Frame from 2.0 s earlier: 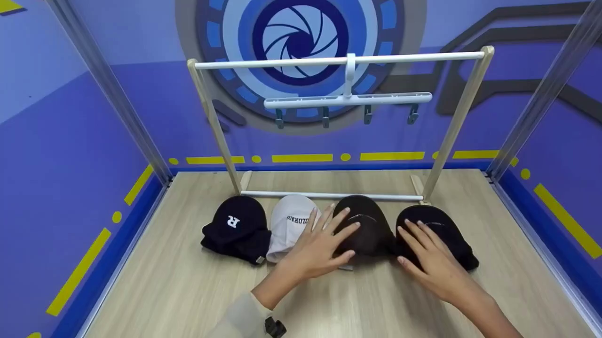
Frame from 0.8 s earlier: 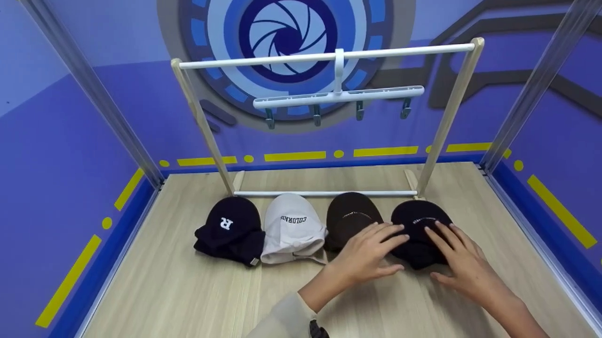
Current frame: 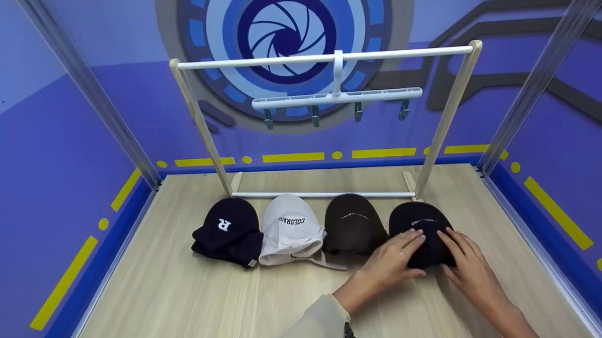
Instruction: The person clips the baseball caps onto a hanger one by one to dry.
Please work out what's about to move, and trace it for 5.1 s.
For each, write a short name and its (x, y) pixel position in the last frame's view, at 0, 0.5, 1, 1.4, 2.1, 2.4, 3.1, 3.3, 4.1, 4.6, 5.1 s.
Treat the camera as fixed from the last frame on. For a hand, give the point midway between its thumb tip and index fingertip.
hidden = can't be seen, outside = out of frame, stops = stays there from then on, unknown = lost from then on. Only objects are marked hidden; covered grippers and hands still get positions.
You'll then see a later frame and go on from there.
black baseball cap: (421, 235) (421, 234) (421, 232) (421, 231) (421, 230) (421, 230) (426, 233) (426, 233) (424, 220) (425, 220) (423, 224)
left hand: (426, 257) (424, 253) (425, 249) (422, 247) (419, 242) (416, 242) (419, 238) (417, 235) (416, 220) (408, 205) (407, 201)
right hand: (443, 252) (443, 249) (445, 248) (445, 247) (447, 243) (446, 242) (450, 237) (450, 234) (444, 214) (437, 203) (432, 203)

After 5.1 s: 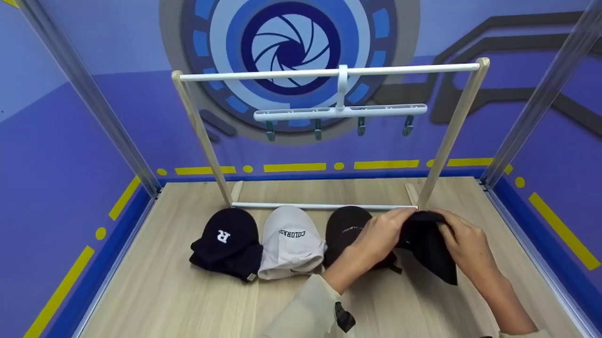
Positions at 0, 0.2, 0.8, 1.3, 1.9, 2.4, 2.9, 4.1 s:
black baseball cap: (428, 243) (430, 242) (426, 228) (427, 215) (424, 201) (417, 196) stops
left hand: (411, 217) (411, 216) (411, 200) (420, 182) (417, 167) (407, 162) (407, 153) (418, 125)
right hand: (437, 220) (437, 217) (434, 203) (437, 189) (437, 172) (427, 164) (424, 156) (424, 162)

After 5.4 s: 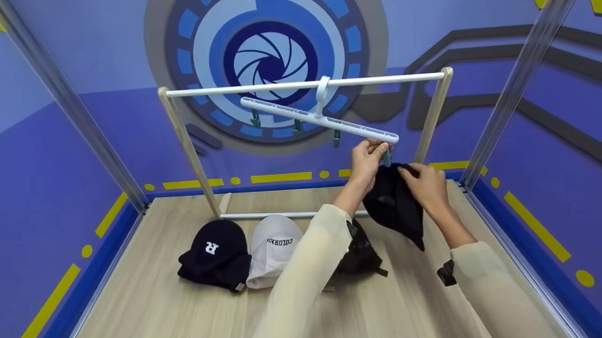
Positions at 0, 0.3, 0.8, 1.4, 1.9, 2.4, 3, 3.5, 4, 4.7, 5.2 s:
black baseball cap: (395, 202) (396, 201) (396, 200) (395, 196) (390, 198) (383, 195) (373, 198) stops
white clip hanger: (319, 119) (322, 118) (324, 121) (327, 117) (330, 111) stops
left hand: (389, 147) (393, 149) (396, 152) (394, 156) (378, 170) (364, 195) (349, 235) (344, 263) (338, 270) stops
right hand: (402, 171) (404, 170) (405, 170) (403, 172) (400, 176) (401, 181) (405, 209) (386, 231) (361, 261) (359, 269) (355, 266)

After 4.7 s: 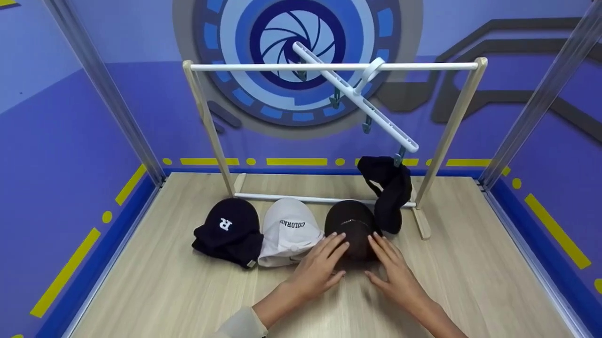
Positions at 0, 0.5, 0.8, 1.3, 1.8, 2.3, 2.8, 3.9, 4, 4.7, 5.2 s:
left hand: (349, 260) (353, 259) (354, 257) (352, 251) (352, 248) (350, 247) (351, 246) (351, 242) (351, 241) (353, 235) (356, 231)
right hand: (370, 257) (367, 254) (364, 253) (360, 249) (363, 249) (364, 246) (364, 245) (365, 238) (365, 238) (367, 231) (370, 228)

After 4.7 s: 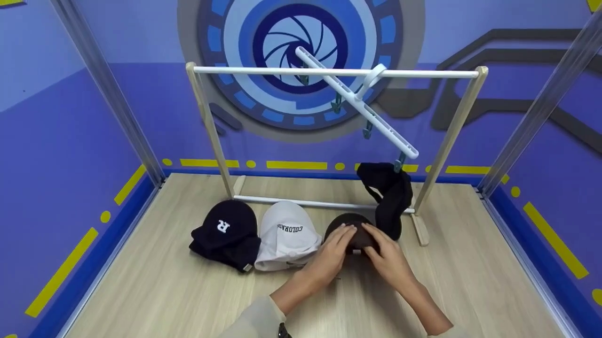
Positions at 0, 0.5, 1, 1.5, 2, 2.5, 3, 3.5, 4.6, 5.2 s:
dark brown baseball cap: (354, 236) (358, 239) (363, 243) (365, 249) (366, 249) (365, 249) (366, 247) (367, 244) (367, 235) (367, 230)
left hand: (352, 240) (354, 237) (353, 236) (352, 235) (353, 232) (354, 230) (356, 228) (359, 225) (357, 215) (358, 209)
right hand: (365, 236) (368, 233) (370, 233) (373, 235) (375, 234) (375, 233) (377, 231) (378, 227) (376, 218) (377, 213)

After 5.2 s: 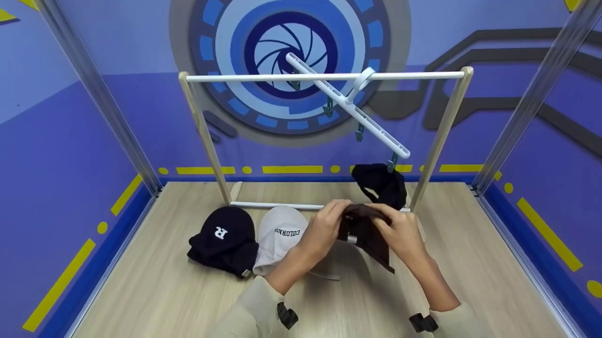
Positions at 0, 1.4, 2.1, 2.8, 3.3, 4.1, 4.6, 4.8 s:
dark brown baseball cap: (363, 231) (361, 216) (360, 210) (364, 208) (363, 207) (363, 201) (363, 198) (365, 196)
left hand: (353, 210) (350, 193) (354, 180) (359, 177) (360, 174) (361, 165) (362, 161) (363, 160)
right hand: (372, 214) (370, 196) (369, 190) (371, 185) (373, 182) (372, 174) (374, 170) (375, 169)

